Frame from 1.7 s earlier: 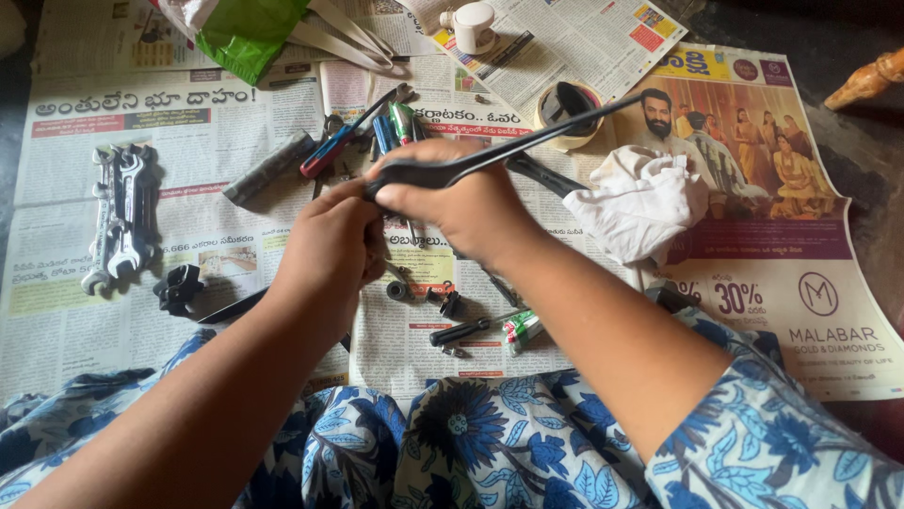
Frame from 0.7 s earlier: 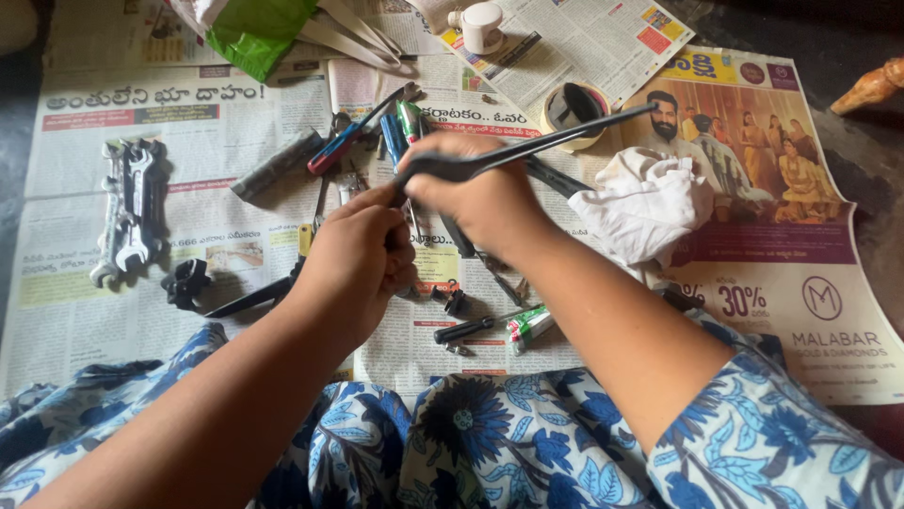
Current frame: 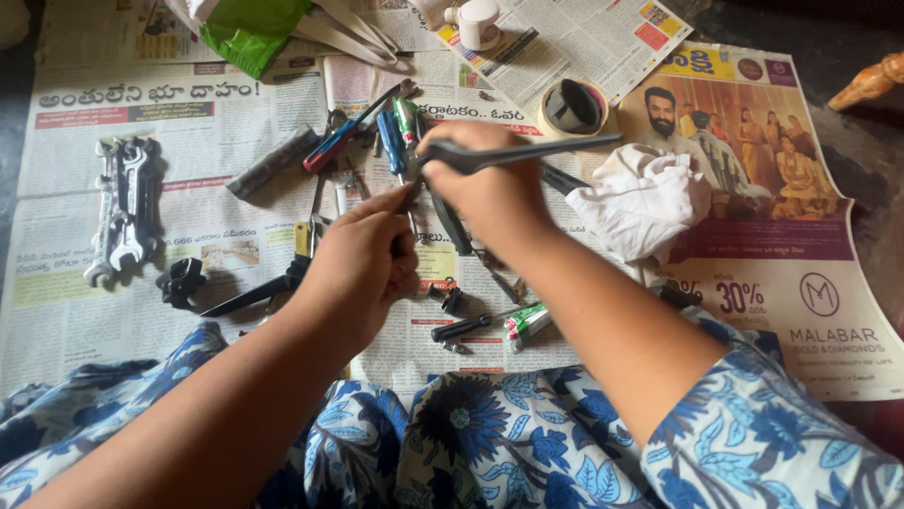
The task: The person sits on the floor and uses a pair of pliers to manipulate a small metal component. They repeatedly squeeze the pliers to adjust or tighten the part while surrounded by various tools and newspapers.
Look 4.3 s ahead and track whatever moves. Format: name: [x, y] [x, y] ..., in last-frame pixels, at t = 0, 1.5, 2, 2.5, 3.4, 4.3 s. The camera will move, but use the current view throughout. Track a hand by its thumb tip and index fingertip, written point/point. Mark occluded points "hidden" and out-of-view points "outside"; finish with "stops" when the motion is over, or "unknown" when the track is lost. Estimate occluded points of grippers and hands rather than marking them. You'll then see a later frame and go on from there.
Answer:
black long-handled brush: [501, 156] [477, 166] [468, 167] [466, 163] [461, 180] [487, 152]
thin dark metal tool: [404, 202] [384, 209] hidden hidden [394, 202] [353, 178]
left hand: [404, 227]/[420, 191] [394, 218]/[405, 209] [387, 220]/[398, 206] [394, 227]/[399, 219] [382, 198]/[381, 211] [366, 198]/[385, 202]
right hand: [430, 162]/[422, 146] [400, 200]/[394, 186] [395, 211]/[391, 195] [399, 218]/[397, 203] [426, 187]/[417, 177] [420, 228]/[411, 209]

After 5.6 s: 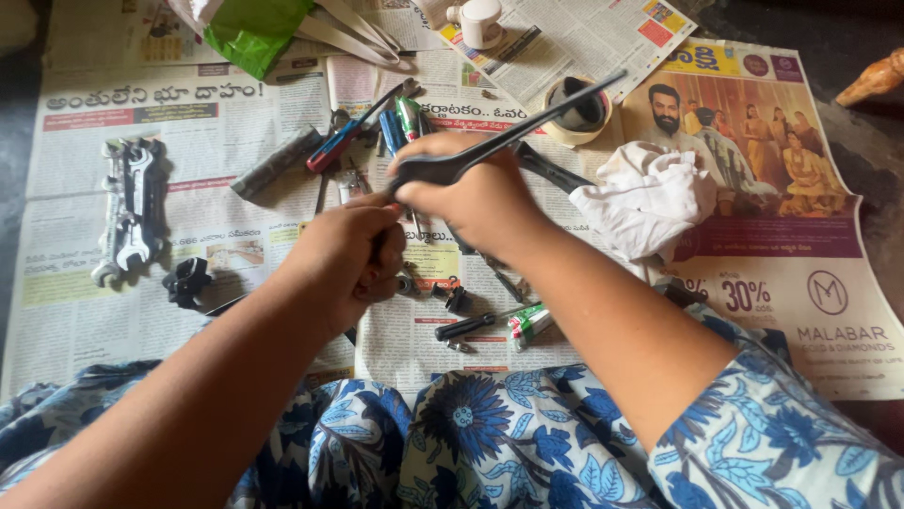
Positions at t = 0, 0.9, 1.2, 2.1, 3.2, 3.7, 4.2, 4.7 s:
black long-handled brush: [484, 150] [487, 158] [485, 153] [486, 154] [508, 134] [513, 136] [505, 142] [550, 119]
thin dark metal tool: [381, 202] [385, 203] [379, 202] [385, 203] [403, 202] [410, 199] [404, 197] [421, 185]
left hand: [390, 207]/[401, 211] [391, 211]/[404, 215] [383, 208]/[389, 215] [389, 212]/[400, 208] [402, 211]/[402, 223] [405, 216]/[407, 225] [403, 213]/[426, 196] [398, 201]/[440, 202]
right hand: [407, 195]/[401, 173] [408, 193]/[402, 175] [397, 196]/[395, 177] [405, 190]/[401, 175] [422, 169]/[421, 152] [429, 162]/[430, 145] [422, 169]/[415, 156] [458, 138]/[461, 125]

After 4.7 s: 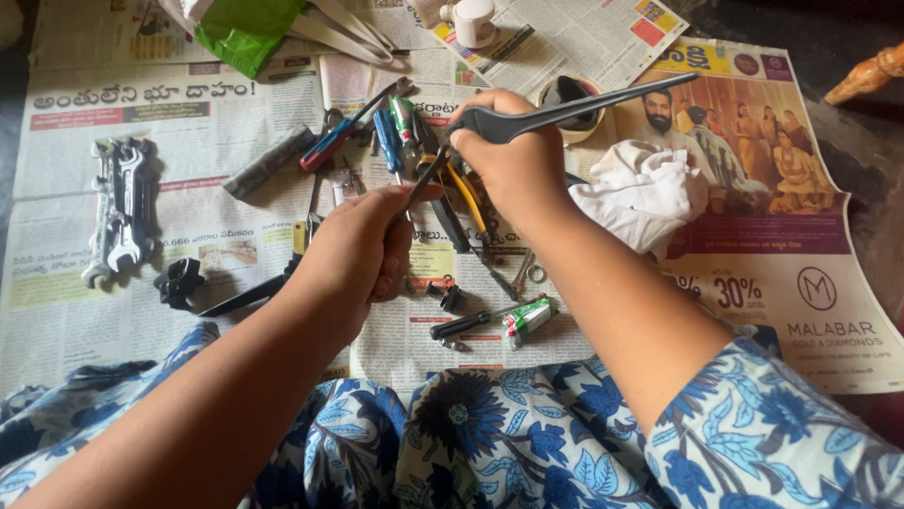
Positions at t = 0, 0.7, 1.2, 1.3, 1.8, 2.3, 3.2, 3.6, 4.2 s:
black long-handled brush: [548, 117] [490, 149] [492, 163] [511, 148] [503, 154] [481, 170] [481, 164] [487, 157] [493, 149]
thin dark metal tool: [420, 184] [388, 197] [398, 199] [412, 195] [407, 198] [379, 197] [366, 198] [374, 199] [381, 197]
left hand: [397, 199]/[439, 201] [396, 208]/[413, 191] [398, 217]/[413, 191] [403, 215]/[422, 199] [401, 217]/[414, 198] [386, 210]/[401, 187] stops
right hand: [456, 137]/[459, 123] [407, 189]/[403, 174] [417, 173]/[413, 161] [437, 153]/[433, 139] [429, 159]/[428, 144] [402, 189]/[397, 173] [398, 194]/[396, 179] [405, 189]/[405, 174] [410, 180]/[410, 168]

